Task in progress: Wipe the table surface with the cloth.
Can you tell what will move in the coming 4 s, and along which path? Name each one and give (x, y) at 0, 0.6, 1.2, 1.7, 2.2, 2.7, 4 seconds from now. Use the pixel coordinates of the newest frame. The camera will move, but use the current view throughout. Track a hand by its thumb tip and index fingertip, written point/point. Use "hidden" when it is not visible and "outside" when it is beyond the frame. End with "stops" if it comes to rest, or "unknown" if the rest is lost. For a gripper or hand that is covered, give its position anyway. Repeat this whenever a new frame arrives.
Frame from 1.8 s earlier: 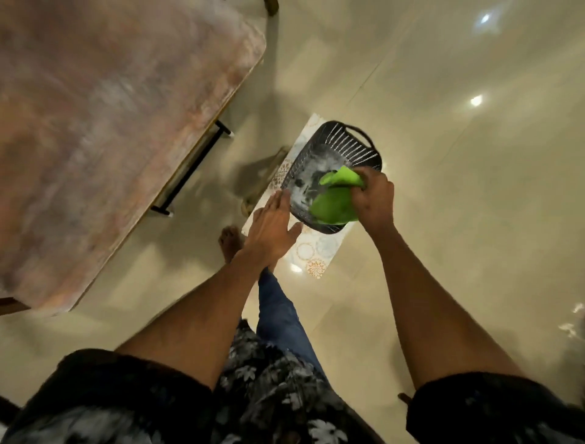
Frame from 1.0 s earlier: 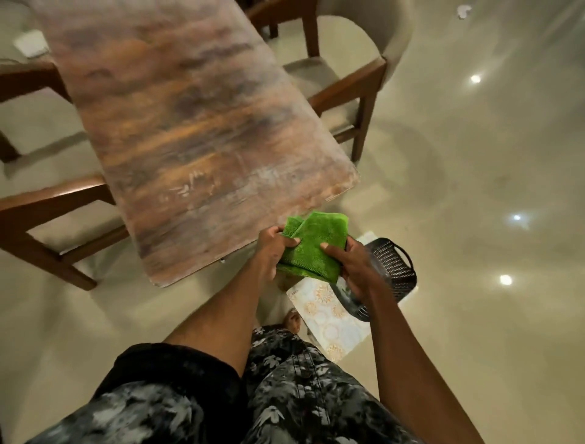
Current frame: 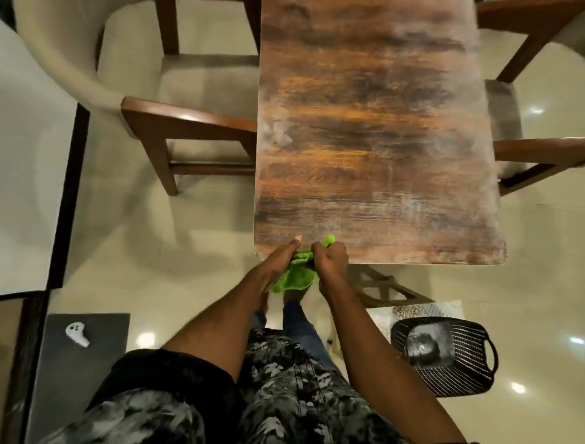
green cleaning cloth: (302, 270) (277, 253) (280, 224) (282, 173) (324, 229) (316, 237) (301, 157)
left hand: (300, 237)/(308, 252) (247, 249)/(255, 234) (236, 232)/(242, 236) (237, 215)/(243, 219) (252, 214)/(243, 203) (284, 199)/(283, 179) (287, 203)/(279, 182)
right hand: (313, 242)/(317, 253) (279, 236)/(270, 238) (258, 232)/(267, 210) (264, 180)/(271, 159) (305, 234)/(317, 213) (302, 239)/(311, 216) (292, 155)/(296, 135)

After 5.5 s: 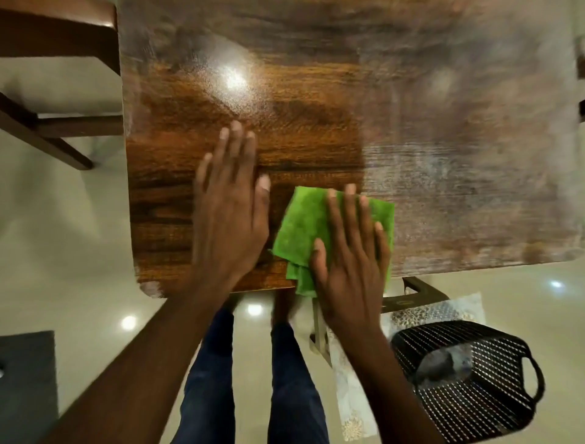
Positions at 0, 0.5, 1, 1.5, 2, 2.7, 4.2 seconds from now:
green cleaning cloth: (335, 236) (365, 150) (377, 204) (389, 182) (404, 125) (424, 182) (463, 187)
left hand: (258, 172)/(244, 128) (278, 186)/(263, 139) (278, 186)/(265, 140) (279, 186)/(267, 138) (355, 164)/(343, 120) (355, 161)/(348, 115) (362, 163)/(352, 119)
right hand: (320, 240)/(339, 196) (356, 148)/(368, 105) (364, 202)/(380, 157) (378, 181)/(393, 138) (390, 119)/(403, 74) (411, 178)/(426, 131) (454, 185)/(469, 144)

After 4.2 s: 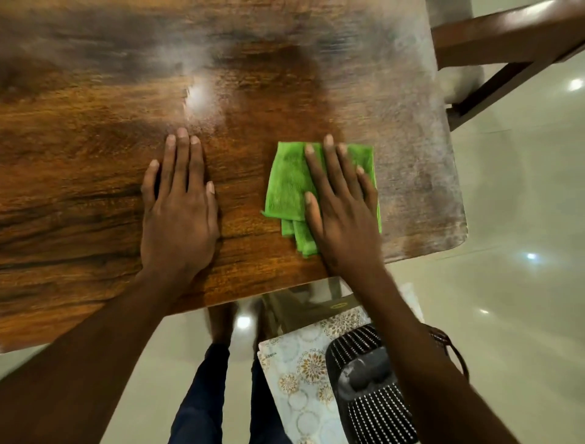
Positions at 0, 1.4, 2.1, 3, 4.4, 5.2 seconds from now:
green cleaning cloth: (323, 193) (351, 161) (382, 219) (355, 211) (310, 226) (310, 234)
left hand: (207, 182)/(188, 137) (303, 186)/(289, 142) (302, 186)/(290, 141) unknown
right hand: (313, 192)/(320, 149) (338, 156)/(343, 112) (373, 215)/(379, 172) (347, 214)/(359, 172) (304, 229)/(315, 189) outside

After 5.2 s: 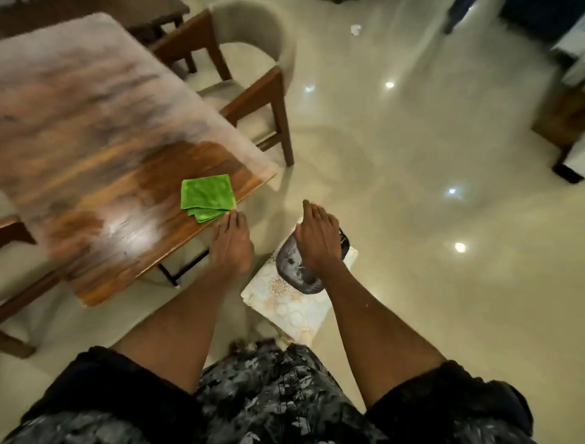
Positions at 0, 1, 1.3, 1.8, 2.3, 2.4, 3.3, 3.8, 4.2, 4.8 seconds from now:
left hand: (244, 239)/(239, 211) (377, 235)/(379, 202) (403, 244)/(404, 209) (416, 209)/(413, 181) (434, 138)/(415, 118) (428, 131)/(410, 113) (353, 113)/(330, 107) (302, 125)/(279, 128) (285, 137)/(264, 147) (261, 182)/(250, 199)
right hand: (302, 225)/(307, 204) (432, 247)/(438, 231) (459, 251)/(463, 233) (459, 219)/(461, 201) (455, 144)/(452, 129) (451, 137)/(447, 123) (373, 104)/(363, 97) (316, 107)/(299, 99) (284, 118)/(267, 118) (243, 161)/(222, 166)

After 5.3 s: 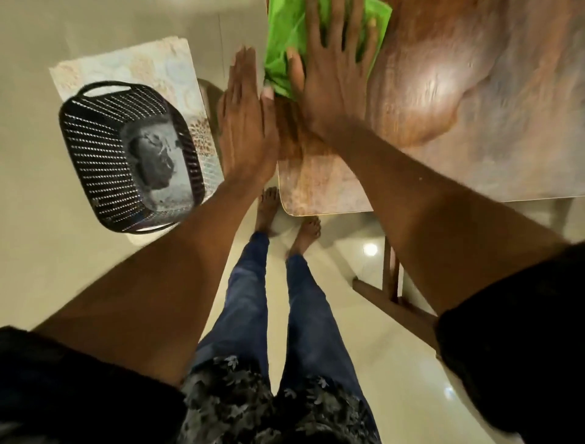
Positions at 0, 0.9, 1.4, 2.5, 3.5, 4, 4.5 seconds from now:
green cleaning cloth: (324, 38) (304, 173) (380, 79) (444, 154) outside (468, 151) (532, 92)
left hand: (263, 87)/(244, 52) (290, 74)/(293, 23) (334, 89)/(333, 39) (377, 82)/(375, 34) (434, 49)/(432, 0) (436, 47)/outside (437, 48)/outside
right hand: (298, 46)/(320, 2) (269, 181)/(284, 138) (362, 76)/(388, 26) (433, 153)/(457, 106) outside (451, 156)/(477, 107) (524, 85)/(548, 36)

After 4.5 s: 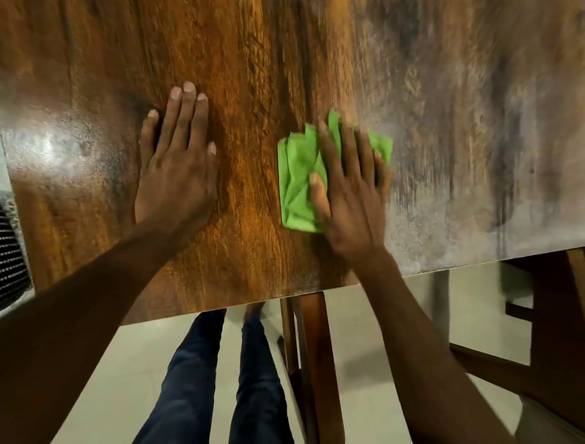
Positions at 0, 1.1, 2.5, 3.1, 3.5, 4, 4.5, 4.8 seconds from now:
green cleaning cloth: (334, 176) (378, 155) (417, 222) (431, 167) (444, 162) (393, 37) (474, 222) (475, 153)
left hand: (207, 139)/(194, 89) (340, 195)/(331, 146) (335, 199)/(332, 151) (390, 172)/(379, 123) (393, 171)/(384, 124) stops
right hand: (314, 172)/(328, 126) (366, 156)/(382, 110) (408, 222)/(421, 176) (426, 171)/(439, 128) (437, 163)/(453, 117) (391, 41)/outside (468, 225)/(480, 183) (472, 153)/(485, 110)

